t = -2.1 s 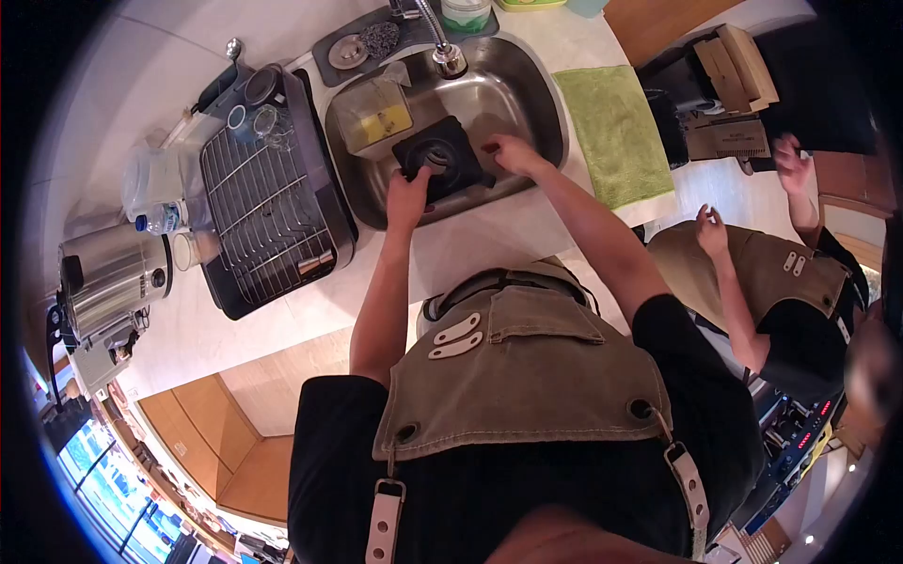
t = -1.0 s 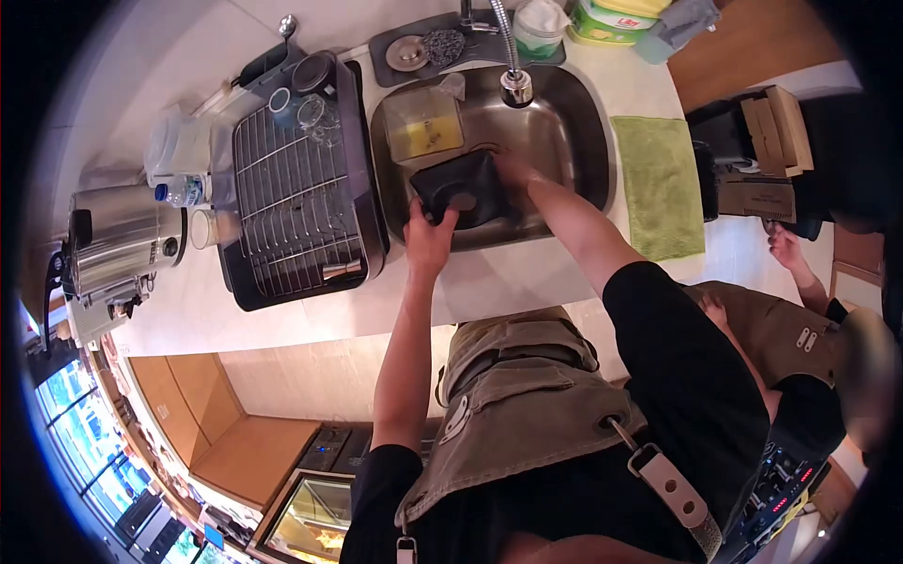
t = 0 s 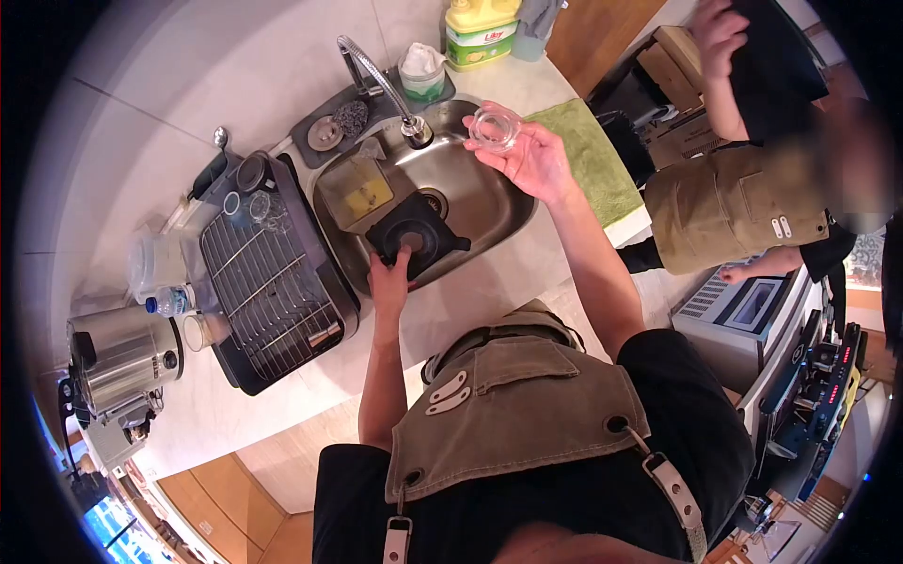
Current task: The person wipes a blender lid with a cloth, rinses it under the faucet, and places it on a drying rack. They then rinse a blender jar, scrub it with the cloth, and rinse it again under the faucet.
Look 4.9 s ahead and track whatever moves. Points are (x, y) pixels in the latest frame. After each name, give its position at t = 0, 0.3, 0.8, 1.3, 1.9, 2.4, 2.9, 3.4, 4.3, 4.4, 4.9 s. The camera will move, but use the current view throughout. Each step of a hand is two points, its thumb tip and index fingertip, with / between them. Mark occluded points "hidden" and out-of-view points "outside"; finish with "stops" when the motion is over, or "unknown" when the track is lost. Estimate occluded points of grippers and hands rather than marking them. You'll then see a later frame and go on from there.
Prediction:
black square blender lid: (415, 235) (415, 236) (413, 239) (419, 240) (418, 238) (416, 238) (445, 220) (449, 215) (444, 220) (444, 219) (461, 194)
white dish cloth: (420, 61) (420, 61) (420, 61) (420, 61) (415, 62) (411, 62) (407, 56) (417, 56) (493, 151) (490, 160) (475, 166)
left hand: (406, 246)/(391, 247) (406, 248)/(388, 247) (409, 249)/(389, 252) (415, 252)/(390, 250) (414, 251)/(385, 249) (413, 249)/(386, 248) (438, 227)/(412, 227) (439, 217)/(428, 228) (431, 221)/(430, 222) (428, 219)/(428, 211) (454, 164)/(468, 175)
right hand: (520, 123)/(482, 106) (525, 118)/(484, 99) (484, 215)/(479, 206) (487, 218)/(483, 214) (412, 86)/(422, 44) (412, 63)/(421, 47) (409, 49)/(415, 31) (421, 47)/(409, 42) (493, 145)/(486, 142) (490, 155)/(483, 153) (468, 176)/(472, 163)

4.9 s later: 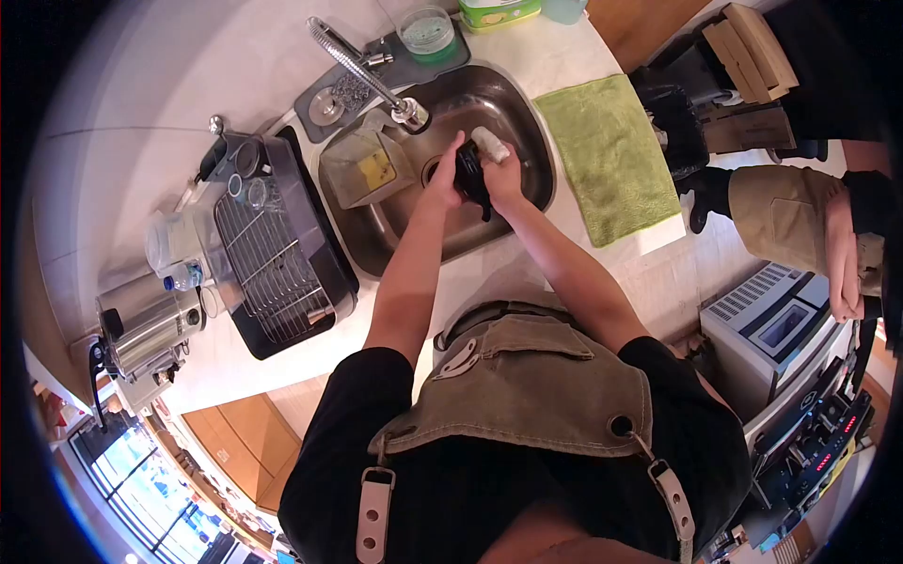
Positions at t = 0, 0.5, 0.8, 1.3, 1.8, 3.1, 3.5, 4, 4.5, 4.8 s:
black square blender lid: (471, 175) (463, 164) (462, 164) (463, 145) (472, 155) (459, 160) (461, 148) (459, 159) stops
white dish cloth: (490, 144) (488, 133) (486, 137) (483, 143) (481, 148) (477, 156) (468, 159) (477, 151) (471, 136) (482, 135)
left hand: (464, 142)/(481, 153) (434, 153)/(458, 147) (452, 149)/(457, 139) (470, 149)/(449, 126) (458, 146)/(454, 141) (449, 154)/(444, 147) (434, 127)/(452, 136) (436, 145)/(444, 146) (462, 146)/(460, 153) (469, 157)/(458, 155)
right hand: (481, 154)/(487, 139) (487, 141)/(490, 125) (465, 153)/(457, 144) (474, 167)/(481, 167) (471, 148)/(466, 148) (465, 132)/(460, 141) (460, 166)/(454, 161) (470, 151)/(466, 140) (463, 142)/(459, 137) (474, 139)/(477, 132)

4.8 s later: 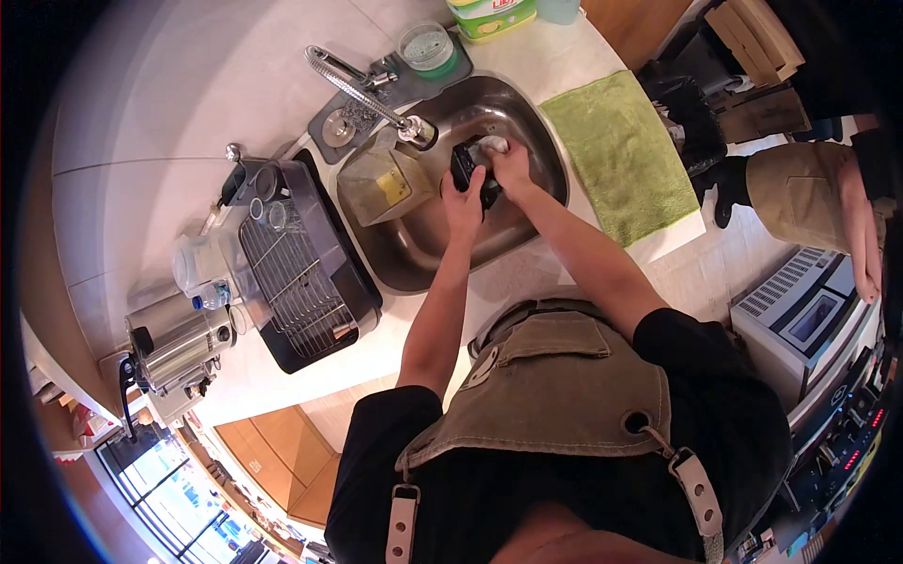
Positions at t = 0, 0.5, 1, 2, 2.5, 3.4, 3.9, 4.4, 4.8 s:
black square blender lid: (474, 169) (471, 161) (484, 173) (462, 171) (444, 163) (454, 178) (478, 184) (459, 180) (457, 169)
white dish cloth: (492, 145) (488, 139) (483, 132) (479, 129) (478, 135) (476, 144) (483, 144) (497, 153) (502, 153)
left hand: (480, 168)/(471, 167) (472, 161)/(465, 158) (478, 176)/(457, 152) (453, 177)/(437, 164) (437, 176)/(407, 163) (432, 188)/(413, 175) (460, 191)/(447, 176) (441, 189)/(419, 176) (441, 187)/(427, 169)
right hand: (485, 150)/(488, 142) (492, 177)/(488, 163) (492, 141)/(473, 122) (482, 137)/(474, 120) (481, 167)/(471, 150) (475, 162)/(474, 141) (483, 153)/(480, 136) (491, 162)/(493, 144) (499, 163)/(492, 139)

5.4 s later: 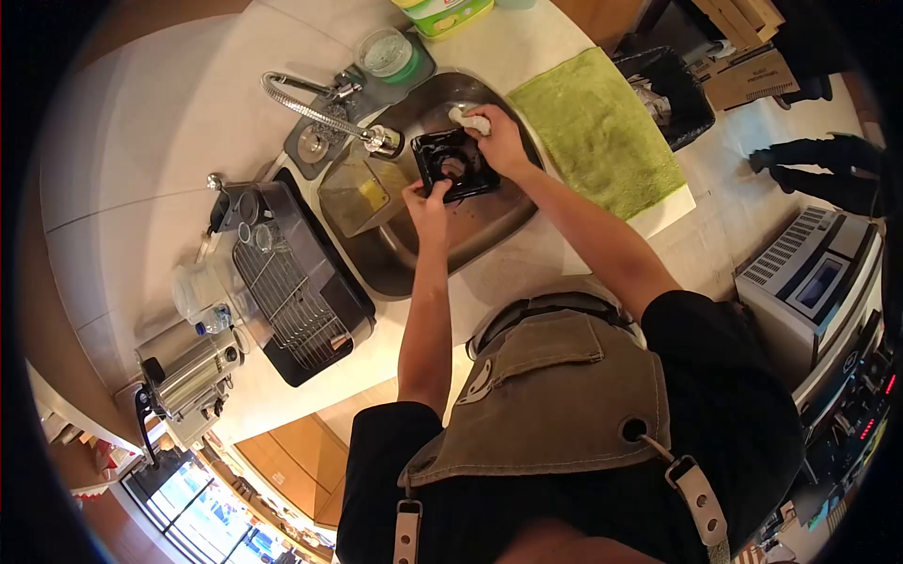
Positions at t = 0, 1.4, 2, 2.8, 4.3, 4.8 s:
black square blender lid: (454, 165) (449, 152) (455, 168) (437, 175) (447, 176) (460, 188)
white dish cloth: (471, 121) (455, 124) (451, 129) (458, 162) (445, 134) (437, 145)
left hand: (444, 180)/(426, 178) (445, 159)/(437, 150) (453, 157)/(463, 146) (434, 162)/(450, 152) (457, 157)/(472, 151) (468, 170)/(478, 167)
right hand: (471, 131)/(472, 115) (466, 125)/(446, 127) (456, 141)/(451, 124) (457, 164)/(453, 156) (451, 161)/(438, 142) (436, 147)/(431, 147)

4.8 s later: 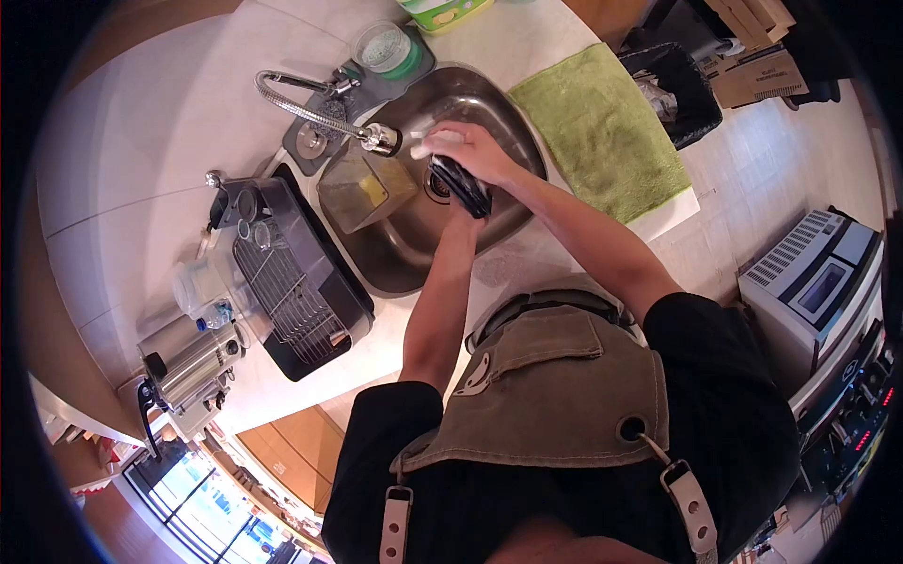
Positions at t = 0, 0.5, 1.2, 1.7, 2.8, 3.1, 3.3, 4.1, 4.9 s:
black square blender lid: (460, 185) (455, 170) (442, 173) (441, 167) (453, 167) (430, 161) (431, 168) (457, 176) (456, 200)
white dish cloth: (435, 142) (462, 147) (435, 141) (451, 161) (461, 117) (455, 129) (465, 138) (444, 131) (416, 159)
left hand: (468, 166)/(478, 163) (451, 152)/(460, 147) (457, 160)/(467, 151) (451, 166)/(449, 155) (430, 158)/(405, 150) (428, 167)/(423, 162) (427, 175)/(423, 166) (439, 165)/(429, 160) (432, 171)/(417, 165)
right hand: (434, 146)/(429, 144) (470, 142)/(456, 150) (440, 165)/(425, 148) (459, 186)/(444, 169) (467, 128)/(454, 110) (453, 141)/(450, 115) (461, 146)/(459, 122) (439, 141)/(431, 131) (413, 170)/(412, 153)

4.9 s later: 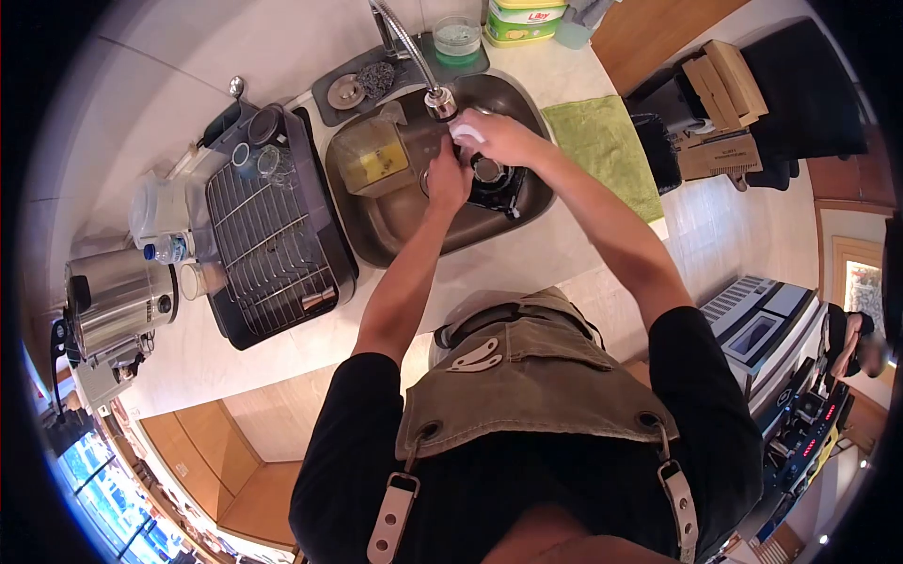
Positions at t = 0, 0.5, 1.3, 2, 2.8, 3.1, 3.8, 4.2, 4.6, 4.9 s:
black square blender lid: (491, 178) (461, 158) (451, 135) stops
small clear round lid cap: hidden hidden hidden (471, 174) (460, 170) (473, 169) (472, 156) (475, 159) (478, 150) (480, 147)
white dish cloth: (467, 133) (523, 130) (550, 139) (482, 155) (473, 163) (490, 170) (489, 159) (496, 156) (496, 145) (496, 148)
left hand: (467, 152)/(452, 143) (458, 161)/(457, 161) (522, 192)/(523, 178) (474, 174)/(474, 162) (453, 144)/(464, 162) (457, 142)/(475, 157) (452, 133)/(473, 142) (471, 135)/(492, 145) (458, 127)/(477, 130) (475, 126)/(495, 133)
right hand: (462, 140)/(463, 127) (510, 142)/(513, 117) (551, 132)/(557, 126) (485, 180)/(475, 143) (488, 180)/(476, 166) (490, 176)/(486, 154) (496, 169)/(487, 152) (501, 168)/(490, 151) (494, 153)/(489, 146) (504, 160)/(495, 144)

